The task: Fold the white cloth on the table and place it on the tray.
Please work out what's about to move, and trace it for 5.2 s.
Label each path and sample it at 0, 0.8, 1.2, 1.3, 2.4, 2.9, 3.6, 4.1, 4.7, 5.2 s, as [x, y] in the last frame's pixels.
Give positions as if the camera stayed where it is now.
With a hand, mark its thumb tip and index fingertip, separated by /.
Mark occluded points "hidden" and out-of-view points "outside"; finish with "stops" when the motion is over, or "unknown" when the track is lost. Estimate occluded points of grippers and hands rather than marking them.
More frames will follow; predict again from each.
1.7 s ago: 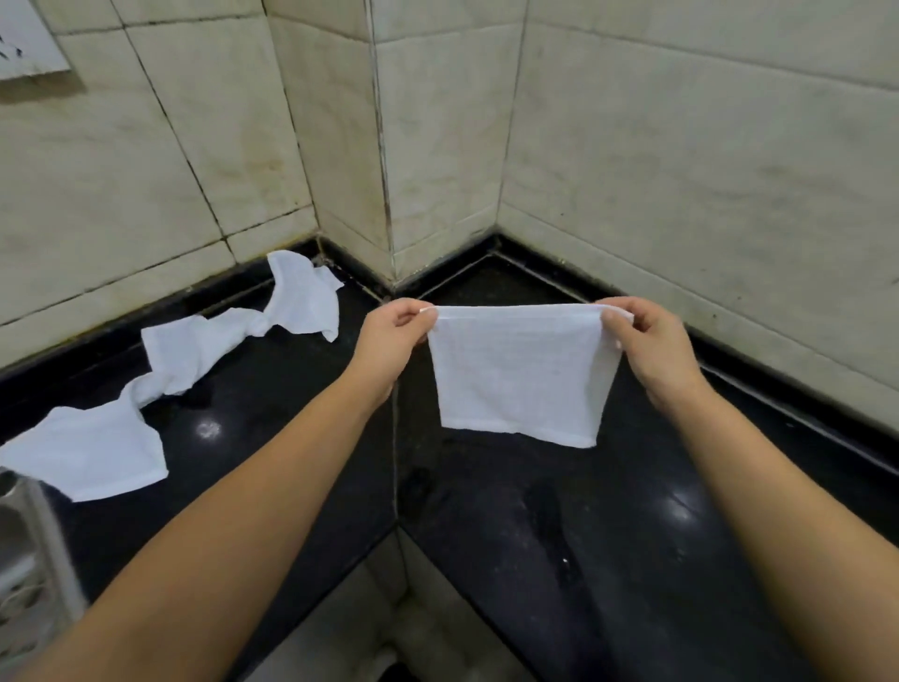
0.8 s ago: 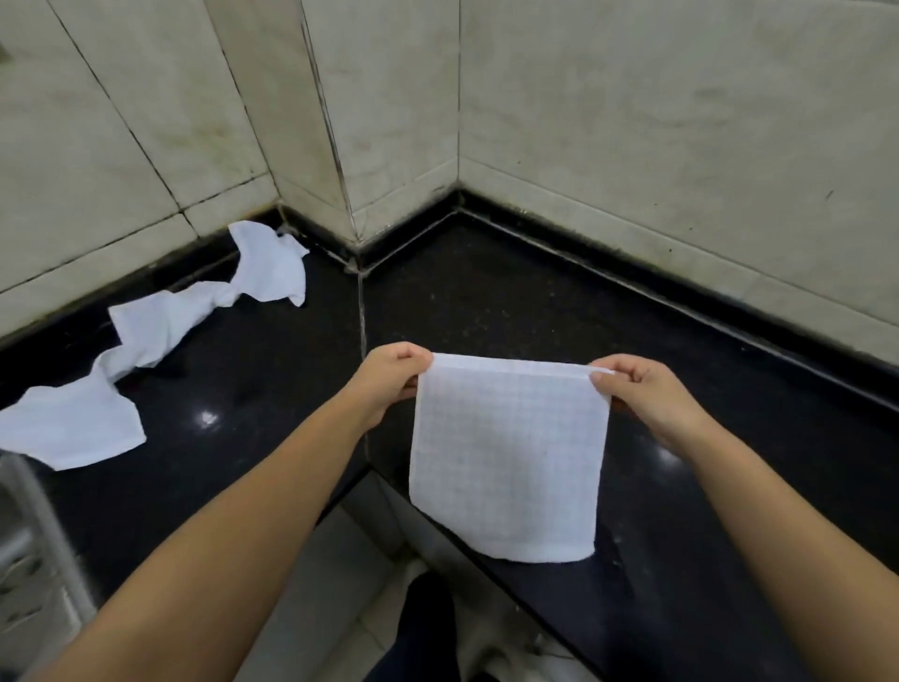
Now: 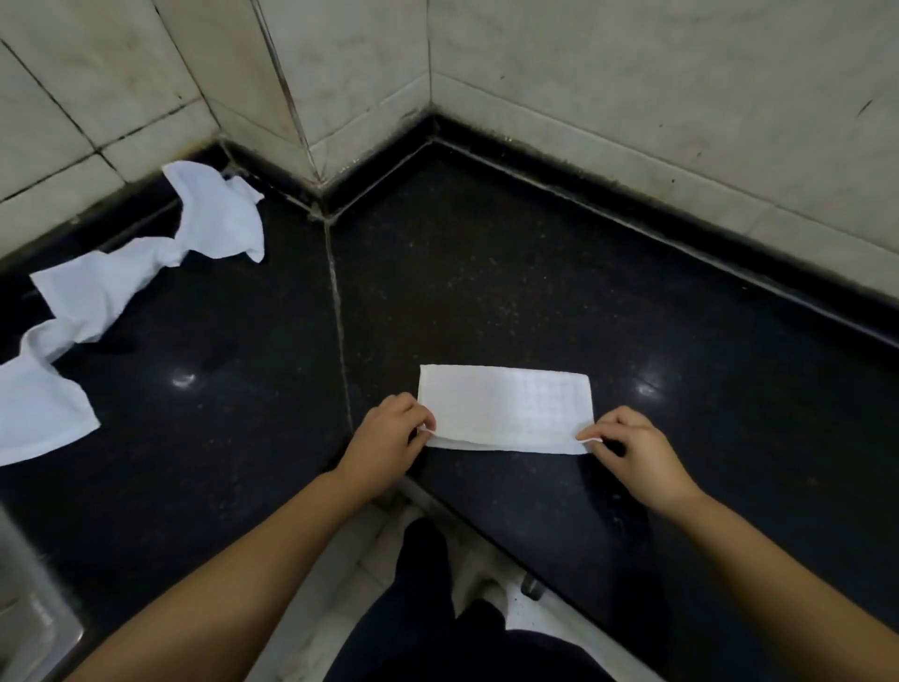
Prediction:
white cloth: [506, 408] [481, 420] [467, 400] [485, 410] [492, 419] [522, 399] [711, 675] outside hidden hidden
left hand: [426, 432]/[431, 428] [427, 423]/[413, 425] [412, 384]/[413, 379] [445, 409]/[449, 398] [460, 390]/[445, 380] [483, 371]/[484, 388] [647, 569]/[636, 587] outside unknown
right hand: [590, 451]/[576, 444] [427, 372]/[420, 370] [444, 325]/[439, 321] [477, 344]/[473, 342] [517, 416]/[541, 409] [549, 391]/[555, 404] [764, 664]/[751, 642] unknown

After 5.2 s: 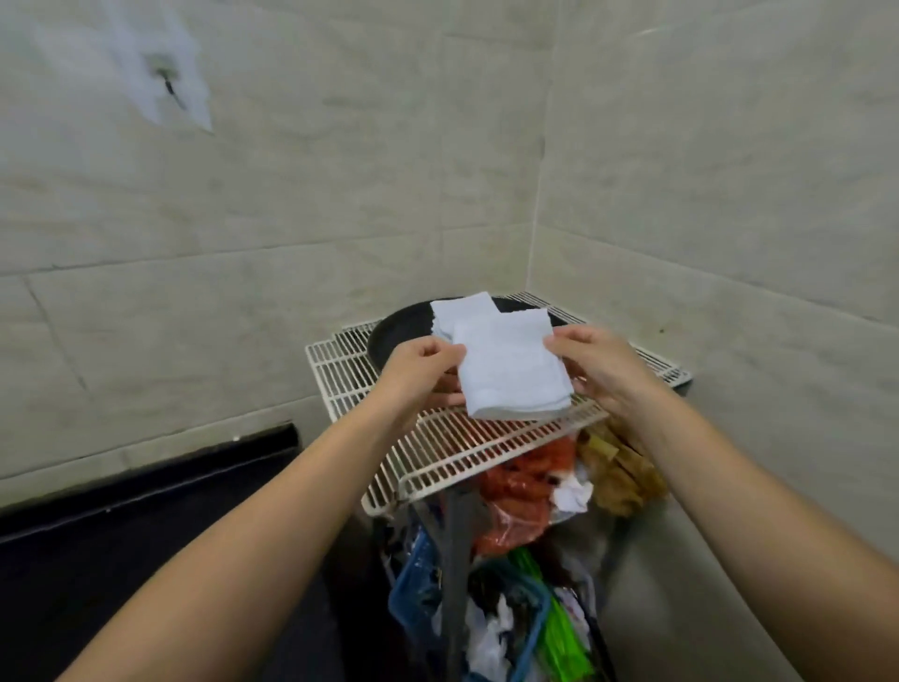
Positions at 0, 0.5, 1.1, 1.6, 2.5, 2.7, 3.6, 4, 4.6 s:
white cloth: [511, 363] [485, 301] [472, 310] [437, 331] hidden hidden hidden hidden hidden
left hand: [463, 347]/[467, 360] [445, 311]/[446, 318] [429, 314]/[425, 328] outside unknown
right hand: [544, 342]/[538, 338] [494, 298]/[494, 299] [490, 293]/[493, 292] [47, 548]/[55, 525] unknown

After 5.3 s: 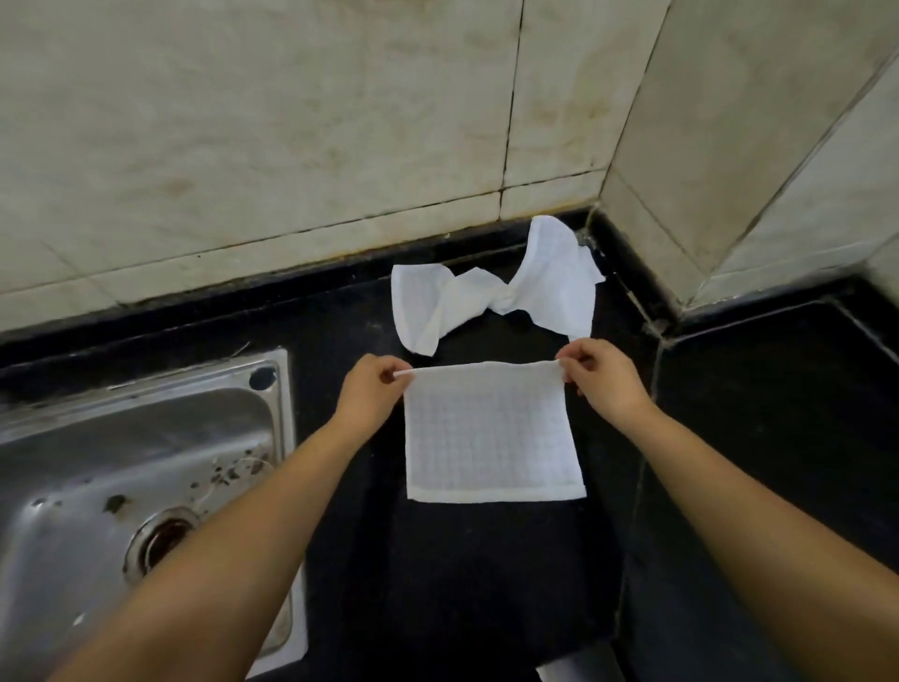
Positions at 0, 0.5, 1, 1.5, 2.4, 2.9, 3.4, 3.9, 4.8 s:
white cloth: [490, 433] [492, 458] [487, 460] [489, 455] [480, 511] [481, 479] [483, 474] [505, 482] hidden
left hand: [410, 374]/[416, 378] [413, 483]/[420, 482] [411, 465]/[395, 475] [418, 455]/[412, 459] [431, 577]/[449, 578] [455, 428]/[459, 430] [451, 441]/[425, 439] [471, 471]/[463, 457] unknown
right hand: [564, 359]/[557, 360] [580, 480]/[570, 474] [484, 408]/[486, 414] [428, 402]/[432, 400] [518, 589]/[516, 592] [521, 447]/[527, 452] [525, 446]/[538, 454] [539, 495]/[542, 493] unknown

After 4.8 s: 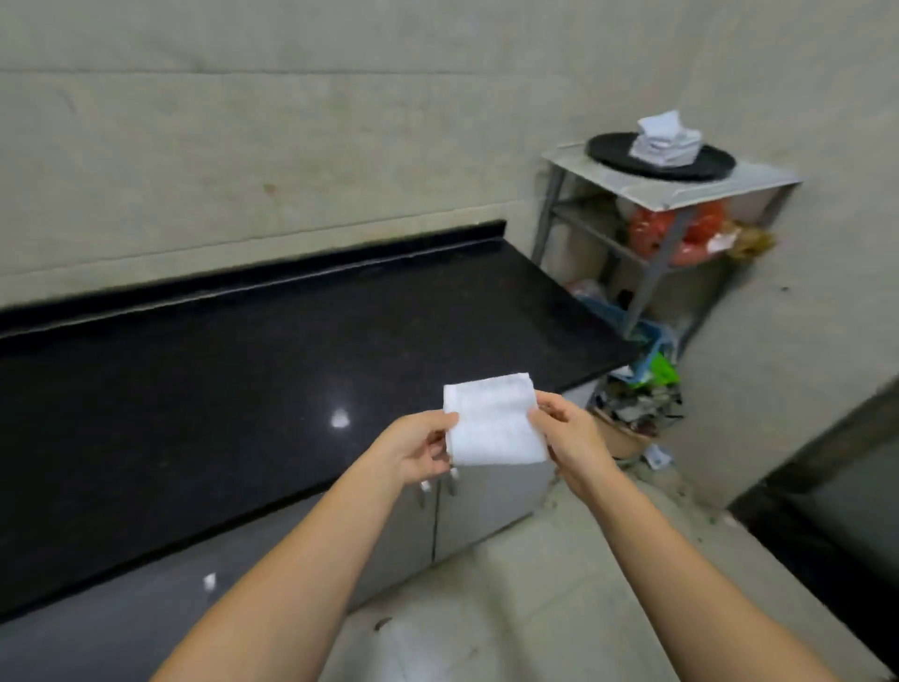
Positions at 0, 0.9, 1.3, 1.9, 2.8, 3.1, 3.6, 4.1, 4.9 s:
white cloth: [494, 420] [734, 207] [686, 118] [655, 138] hidden hidden hidden hidden hidden
left hand: [458, 426]/[462, 420] [706, 198]/[708, 198] [667, 117]/[665, 117] [640, 137]/[640, 138] [517, 263]/[496, 265] [408, 473]/[376, 483] outside outside outside
right hand: [527, 416]/[516, 402] [762, 202]/[751, 198] [708, 111]/[699, 107] [669, 133]/[662, 130] [524, 237]/[500, 226] [426, 379]/[390, 362] [128, 568]/[83, 561] outside outside

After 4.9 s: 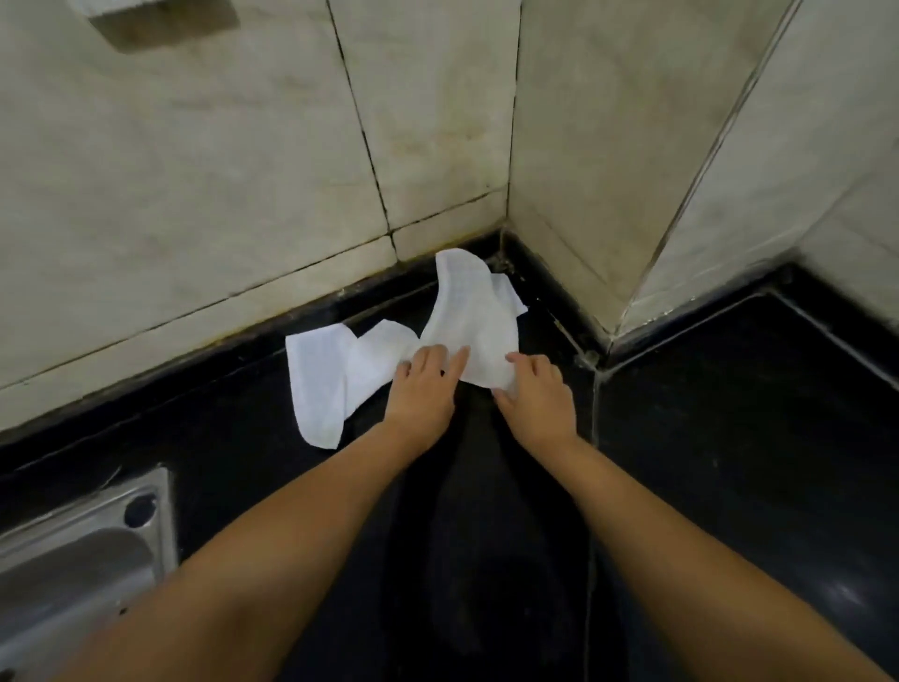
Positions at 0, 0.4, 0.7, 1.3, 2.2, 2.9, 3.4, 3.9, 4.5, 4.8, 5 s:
white cloth: [472, 319] [473, 328] [498, 380] [406, 440] [441, 594] [428, 612] [406, 608] [429, 603] [442, 603] [439, 587] [428, 597]
left hand: [447, 388]/[458, 340] [448, 372]/[450, 377] [397, 373]/[407, 372] [231, 425]/[253, 425] [337, 551]/[340, 552] [358, 626]/[336, 611] [317, 633]/[312, 635] [428, 641]/[431, 627] [446, 635]/[440, 593] [400, 561]/[378, 550] [390, 576]/[382, 586]
right hand: [498, 388]/[510, 357] [541, 373]/[535, 374] [608, 354]/[594, 356] [568, 395]/[543, 406] [527, 528]/[529, 528] [362, 539]/[360, 508] [341, 543]/[332, 528] [461, 541]/[444, 550] [518, 528]/[498, 527] [465, 580]/[497, 558] [466, 580]/[481, 559]

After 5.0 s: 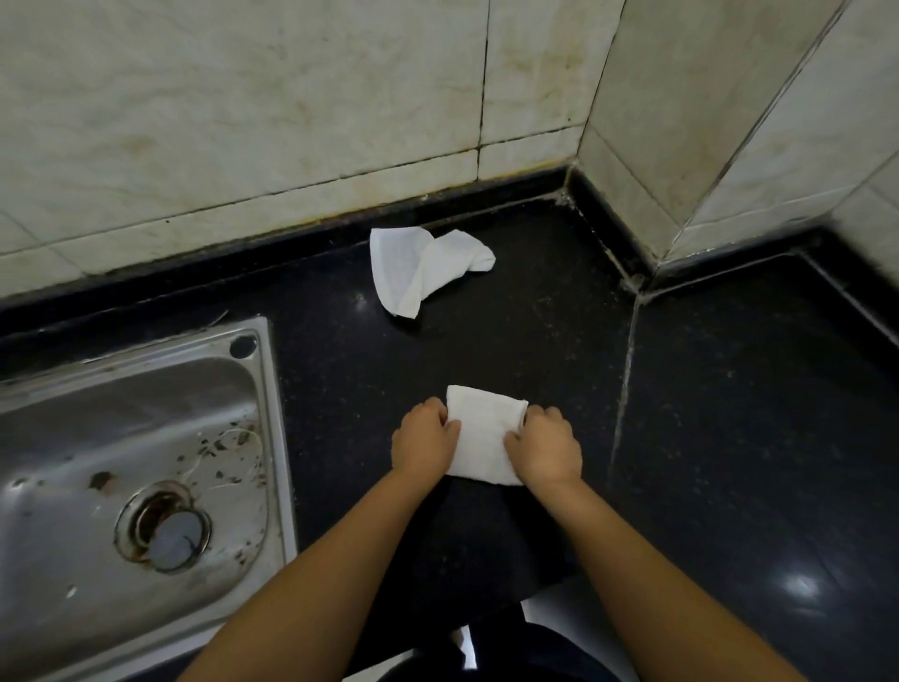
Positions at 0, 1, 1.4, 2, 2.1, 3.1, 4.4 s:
white cloth: [483, 435] outside hidden hidden hidden hidden hidden
left hand: [454, 416]/[446, 422] outside unknown
right hand: [515, 427]/[526, 419] outside unknown

